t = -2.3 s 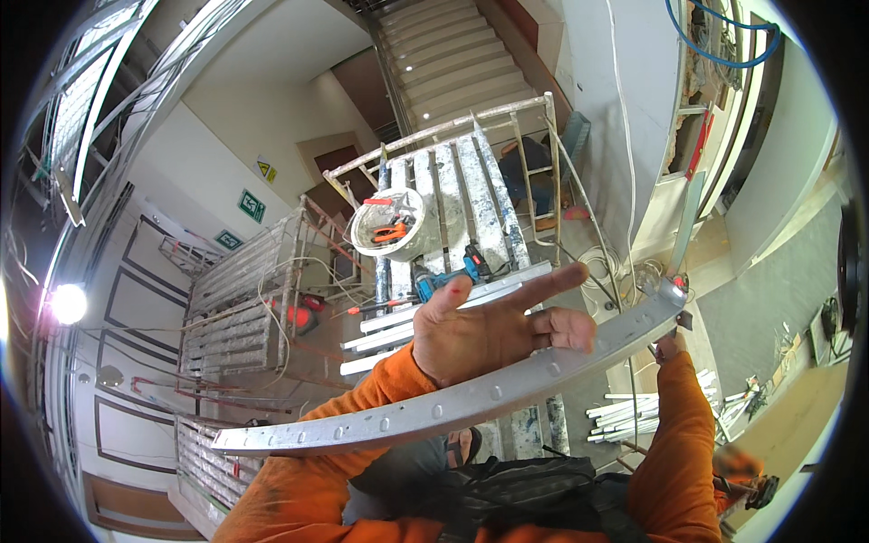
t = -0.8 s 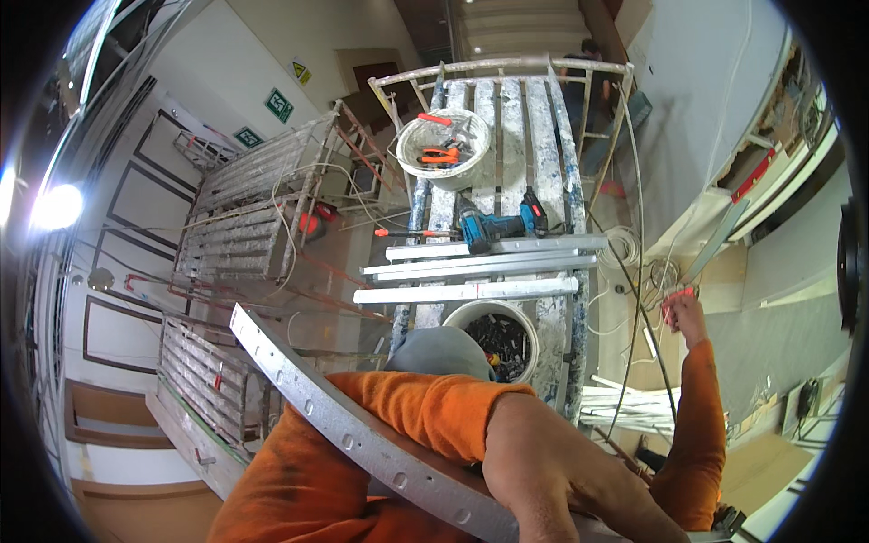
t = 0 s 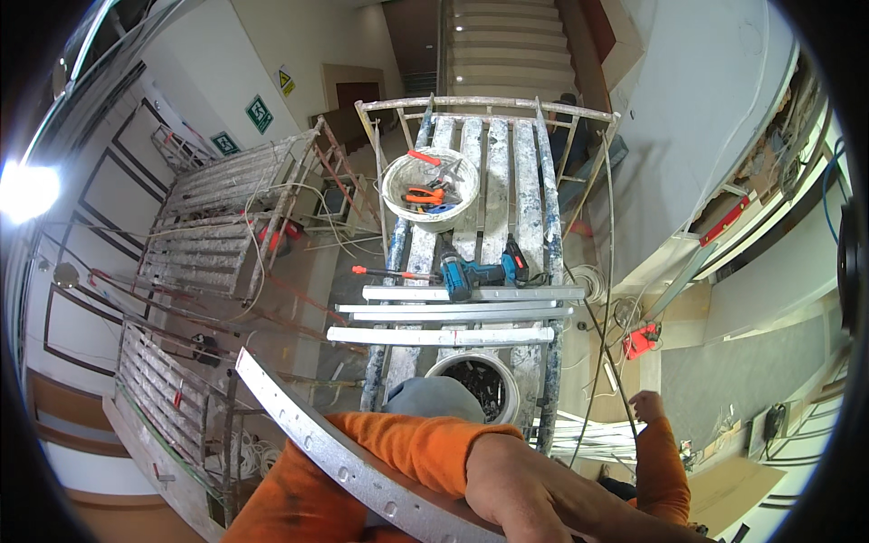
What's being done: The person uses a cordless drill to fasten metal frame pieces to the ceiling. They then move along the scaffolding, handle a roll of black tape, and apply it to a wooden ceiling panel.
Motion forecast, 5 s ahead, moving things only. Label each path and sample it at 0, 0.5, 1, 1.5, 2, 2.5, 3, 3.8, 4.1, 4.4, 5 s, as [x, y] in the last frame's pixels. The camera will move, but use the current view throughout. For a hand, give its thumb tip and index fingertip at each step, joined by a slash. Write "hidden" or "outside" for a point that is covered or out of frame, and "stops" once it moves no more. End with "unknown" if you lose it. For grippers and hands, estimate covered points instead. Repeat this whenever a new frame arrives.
dimpled silver metal channel with tabbed end: [414, 509] [544, 510] [634, 509] [669, 524] [631, 415] [570, 394] [582, 391] [579, 389] [641, 427] [690, 527] outside
left hand: outside [611, 538]/outside unknown
right hand: [638, 397]/[632, 401] [620, 432]/[613, 431] [601, 438]/[592, 436] [603, 443]/[596, 440] [604, 412]/[596, 415] [580, 428]/[574, 430] [652, 420]/[651, 409] [646, 418]/[639, 413] [624, 401]/[622, 401] [621, 346]/[621, 347] [628, 403]/[629, 403]

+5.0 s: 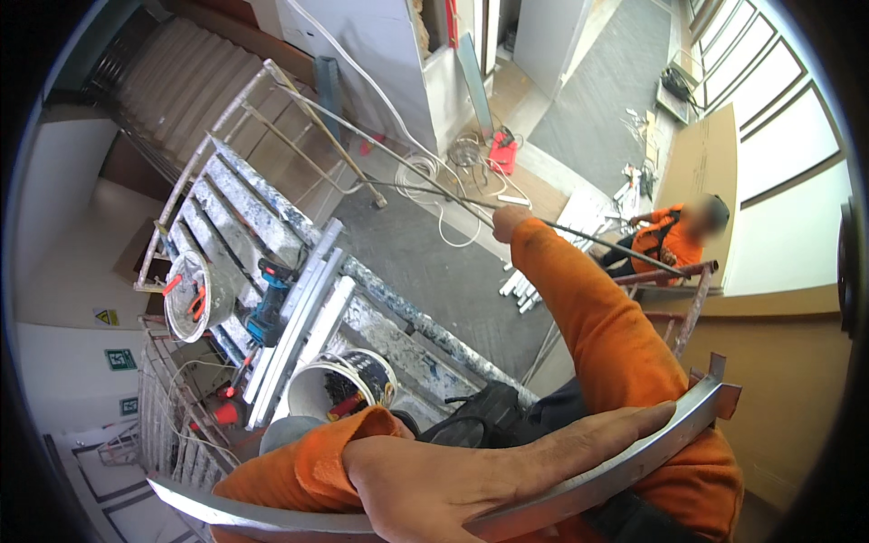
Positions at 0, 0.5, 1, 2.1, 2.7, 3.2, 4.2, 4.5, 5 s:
dimpled silver metal channel with tabbed end: [475, 525] [491, 529] [495, 523] outside [534, 504] [254, 286] [294, 381] outside hidden
left hand: outside/[660, 426] outside/[674, 455] outside/[658, 427] outside/[684, 433] [399, 541]/[624, 401] [149, 214]/[291, 163] [258, 302]/[420, 208] outside/[618, 421] unknown
right hand: [499, 230]/[502, 226] [498, 230]/[501, 227] [522, 242]/[525, 236] [510, 234]/[514, 234] [488, 232]/[492, 231] [518, 234]/[519, 231] [510, 232]/[511, 230] [516, 241]/[522, 240] [507, 229]/[508, 230]

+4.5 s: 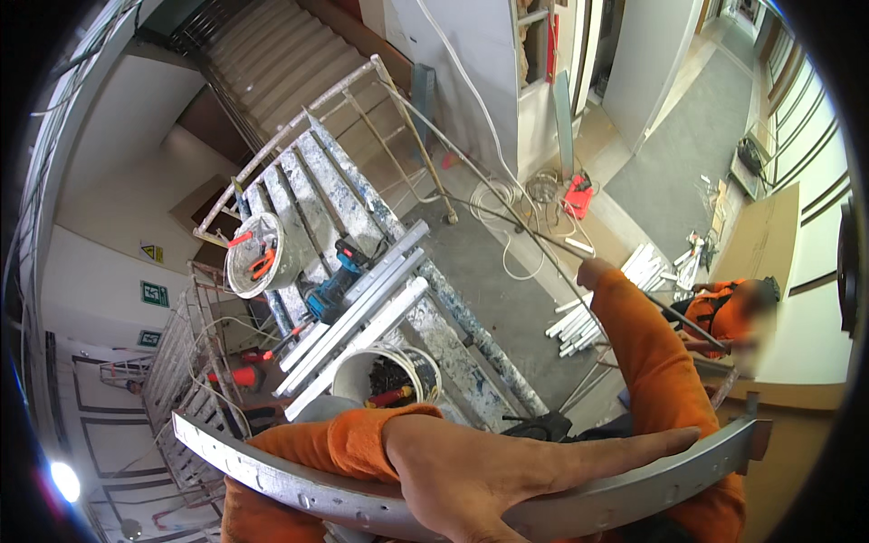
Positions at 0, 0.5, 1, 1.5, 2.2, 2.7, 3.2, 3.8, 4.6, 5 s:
dimpled silver metal channel with tabbed end: [448, 521] hidden hidden hidden [171, 490] [251, 517] [630, 276] [354, 300] [367, 314] [367, 320]
right hand: [580, 284]/[586, 284] [575, 271]/[575, 271] [498, 278]/[495, 276] [387, 372]/[378, 368] [500, 493]/[462, 467] [698, 253]/[661, 205] [728, 177]/[722, 168] [416, 249]/[407, 239] [428, 284]/[427, 277] [432, 297]/[426, 282]

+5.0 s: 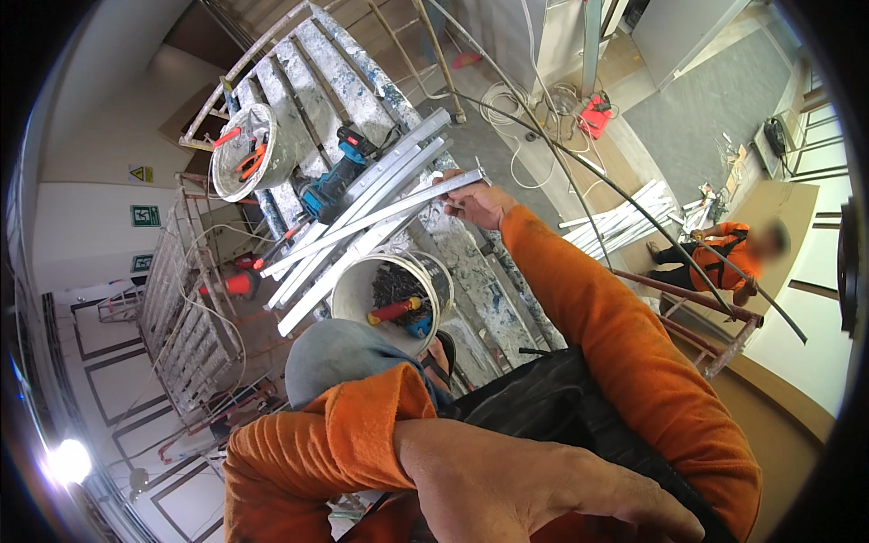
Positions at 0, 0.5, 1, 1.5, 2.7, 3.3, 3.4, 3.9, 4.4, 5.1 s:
dimpled silver metal channel with tabbed end: [373, 220] [373, 213] [392, 201] stops
right hand: [449, 196]/[443, 177] [450, 184]/[446, 184] [443, 195]/[443, 197] [653, 293]/[653, 287] outside outside outside [481, 525]/[487, 508] [526, 405]/[542, 398] [518, 394]/[532, 392]

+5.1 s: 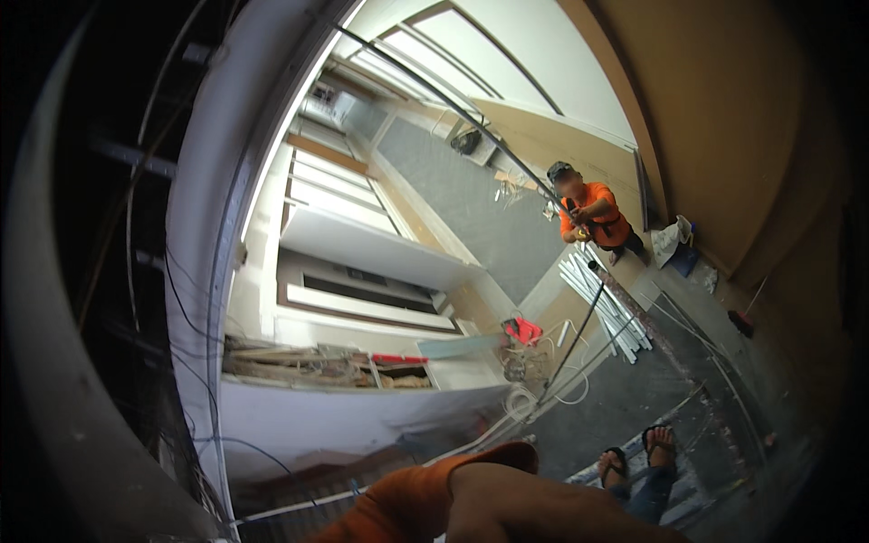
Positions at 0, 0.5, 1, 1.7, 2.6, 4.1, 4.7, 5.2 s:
right hand: [643, 473]/[651, 459] [613, 496]/[628, 485] [637, 476]/[644, 460] [465, 72]/outside outside/[634, 537] outside outside outside

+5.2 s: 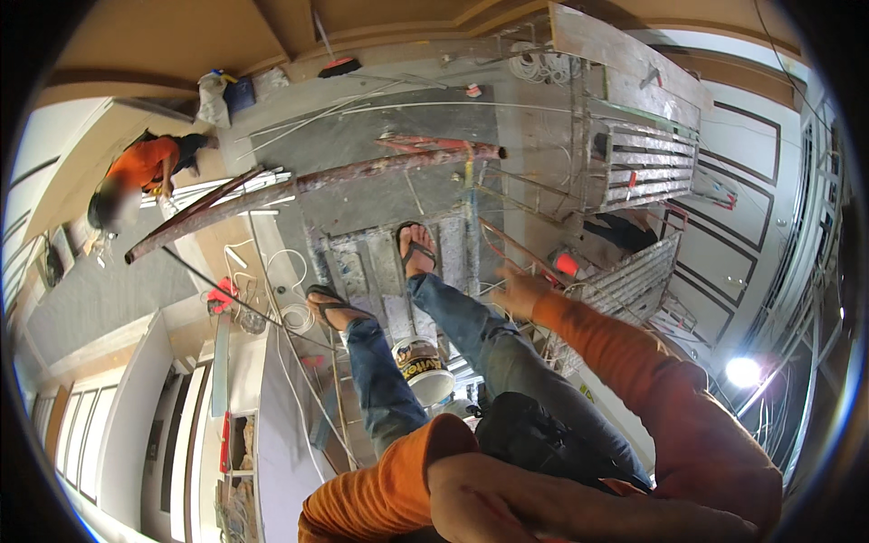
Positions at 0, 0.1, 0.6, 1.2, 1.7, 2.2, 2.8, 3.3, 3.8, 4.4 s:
right hand: [489, 298]/[495, 273] [487, 254]/[491, 235] [476, 201]/[492, 174] [503, 137]/[520, 112] [520, 135]/[537, 118] [527, 125]/[539, 117] [441, 24]/[446, 14] [381, 37]/[374, 27] [375, 36]/[369, 26] [373, 38]/[366, 30]

